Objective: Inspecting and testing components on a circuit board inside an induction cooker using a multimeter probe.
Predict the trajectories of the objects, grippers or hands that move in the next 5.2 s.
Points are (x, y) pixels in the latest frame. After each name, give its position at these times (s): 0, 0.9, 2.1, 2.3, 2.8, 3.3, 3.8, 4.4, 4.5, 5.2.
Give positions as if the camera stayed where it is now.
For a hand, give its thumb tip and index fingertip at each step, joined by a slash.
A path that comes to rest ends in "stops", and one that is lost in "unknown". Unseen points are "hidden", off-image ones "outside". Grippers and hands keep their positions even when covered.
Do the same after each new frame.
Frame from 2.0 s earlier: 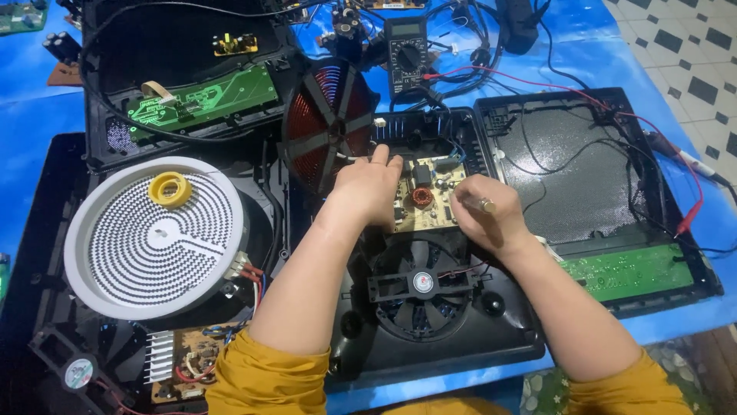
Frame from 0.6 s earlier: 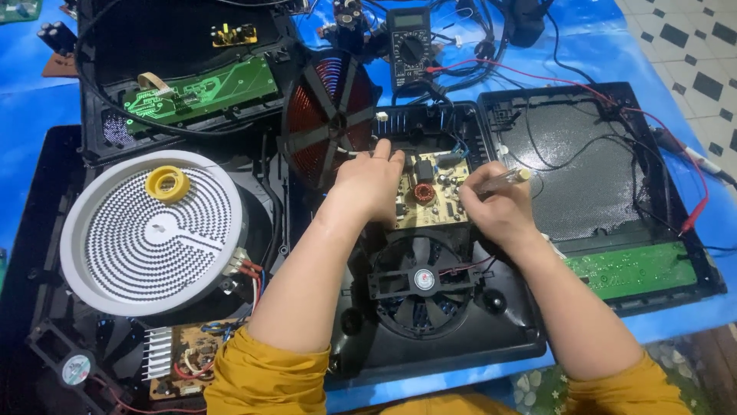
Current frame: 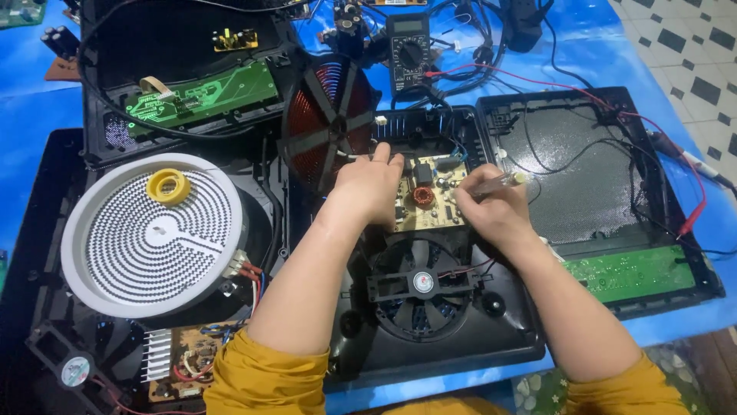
clear-handled tester screwdriver: (493, 184) (480, 204) (483, 196) (478, 196) (481, 197) (491, 191) (505, 222) (494, 222) (492, 222) (496, 215)
right hand: (458, 187)/(464, 187) (446, 194)/(449, 200) (444, 198)/(450, 200) (440, 195)/(444, 193) (439, 202)/(446, 199) (444, 194)/(451, 190) (457, 221)/(463, 218) stops

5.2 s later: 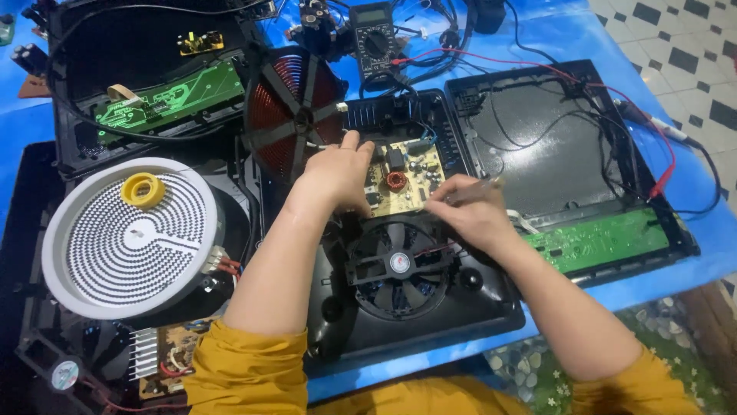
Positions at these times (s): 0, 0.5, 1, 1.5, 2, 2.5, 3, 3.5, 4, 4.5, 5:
clear-handled tester screwdriver: (466, 194) (722, 340) (602, 323) (598, 332) (593, 339) (561, 353) (547, 368) (558, 374) (552, 381) (558, 384) (533, 390)
smartphone in a patterned case: hidden hidden hidden (573, 302) (553, 326) (515, 363) (509, 368) (515, 384) (510, 387) (516, 380) (503, 373)
left hand: (367, 218)/(368, 147) (369, 219)/(370, 147) (372, 286)/(375, 215) outside (502, 406)/(491, 350) (513, 358)/(512, 353) (500, 346)/(498, 354) (524, 356)/(519, 350) (519, 359)/(502, 354) (540, 412)/(530, 375) (500, 353)/(531, 393)
right hand: (428, 204)/(432, 200) (661, 315)/(681, 313) (576, 313)/(583, 325) (560, 314)/(562, 303) (565, 336)/(576, 348) (533, 363)/(544, 367) (532, 369)/(545, 367) (535, 380)/(545, 385) (526, 387)/(535, 386) (536, 385)/(531, 377) outside/(488, 405)

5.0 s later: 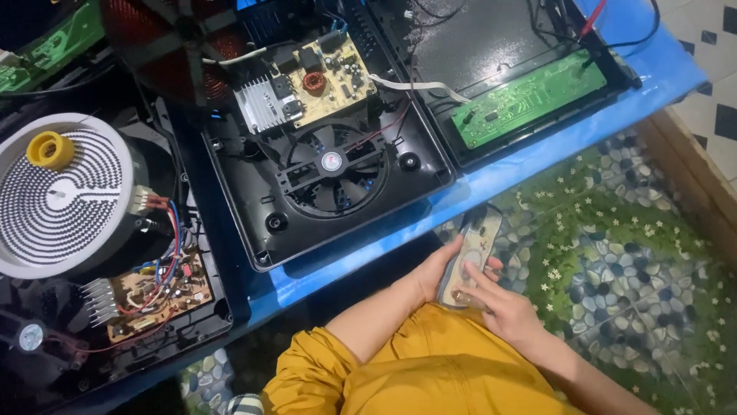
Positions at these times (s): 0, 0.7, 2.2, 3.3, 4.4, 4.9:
clear-handled tester screwdriver: (502, 263) (471, 280) (548, 250) hidden hidden hidden
smartphone in a patterned case: (471, 256) (471, 259) (509, 246) (533, 203) hidden hidden
left hand: (464, 237)/(497, 265) (464, 229)/(494, 256) (510, 225)/(494, 216) (467, 264)/(473, 233) unknown
right hand: (484, 305)/(461, 287) (497, 300)/(477, 251) (528, 245)/(527, 259) (547, 202)/(540, 195) unknown

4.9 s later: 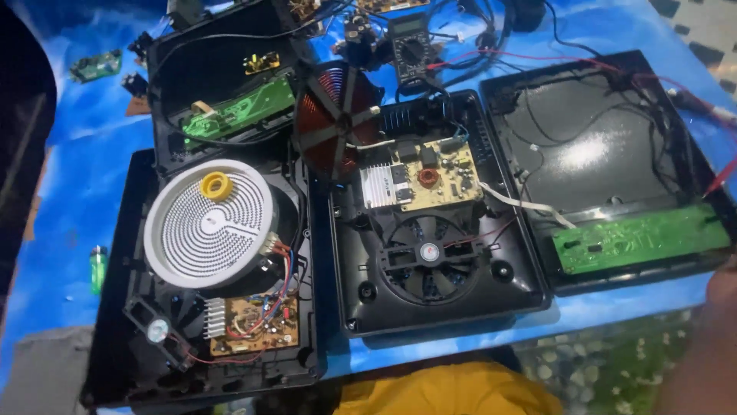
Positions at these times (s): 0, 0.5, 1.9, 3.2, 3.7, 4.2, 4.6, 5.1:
clear-handled tester screwdriver: hidden (514, 158) (530, 148) (647, 242) (575, 231) (550, 151) (527, 140) (520, 122)

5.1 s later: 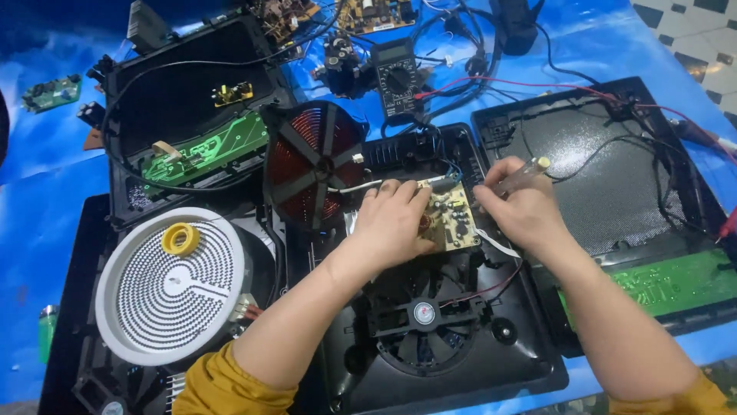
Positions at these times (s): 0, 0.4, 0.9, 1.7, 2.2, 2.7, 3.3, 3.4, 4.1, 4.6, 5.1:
clear-handled tester screwdriver: (516, 179) (523, 183) (521, 185) (513, 196) (511, 203) (498, 209) (507, 208) (505, 207) (502, 206) (506, 202) (511, 189)
left hand: (434, 250)/(426, 192) (424, 237)/(422, 196) stops
right hand: (481, 189)/(485, 187) (482, 193)/(492, 186) (482, 190)/(490, 188) (476, 199)/(482, 200) (478, 205)/(481, 205) (471, 210)/(471, 205) (477, 212)/(473, 206) (477, 212)/(473, 206) (473, 214)/(472, 200) (477, 212)/(477, 199) (477, 210)/(482, 174)

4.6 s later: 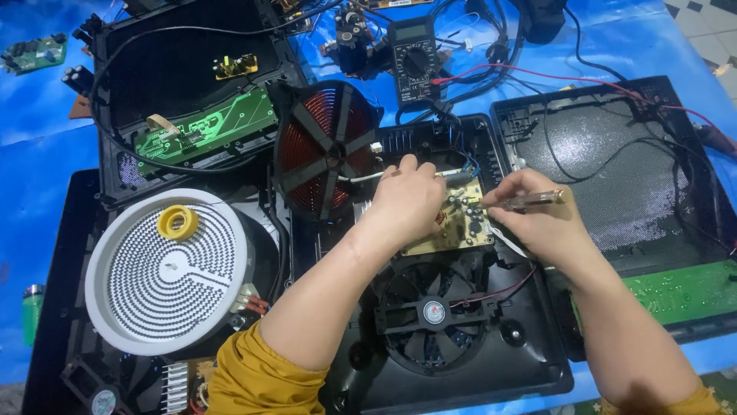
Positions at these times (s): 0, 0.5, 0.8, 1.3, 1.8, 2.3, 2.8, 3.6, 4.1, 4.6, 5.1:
clear-handled tester screwdriver: (525, 201) (530, 187) (531, 187) (530, 185) (529, 182) (525, 177) (521, 173) (520, 174) stops
right hand: (493, 209)/(495, 195) (492, 207)/(501, 170) (495, 207)/(501, 170) (494, 203)/(502, 175) (493, 203)/(500, 183) (489, 196)/(496, 182) (489, 194)/(493, 181) stops

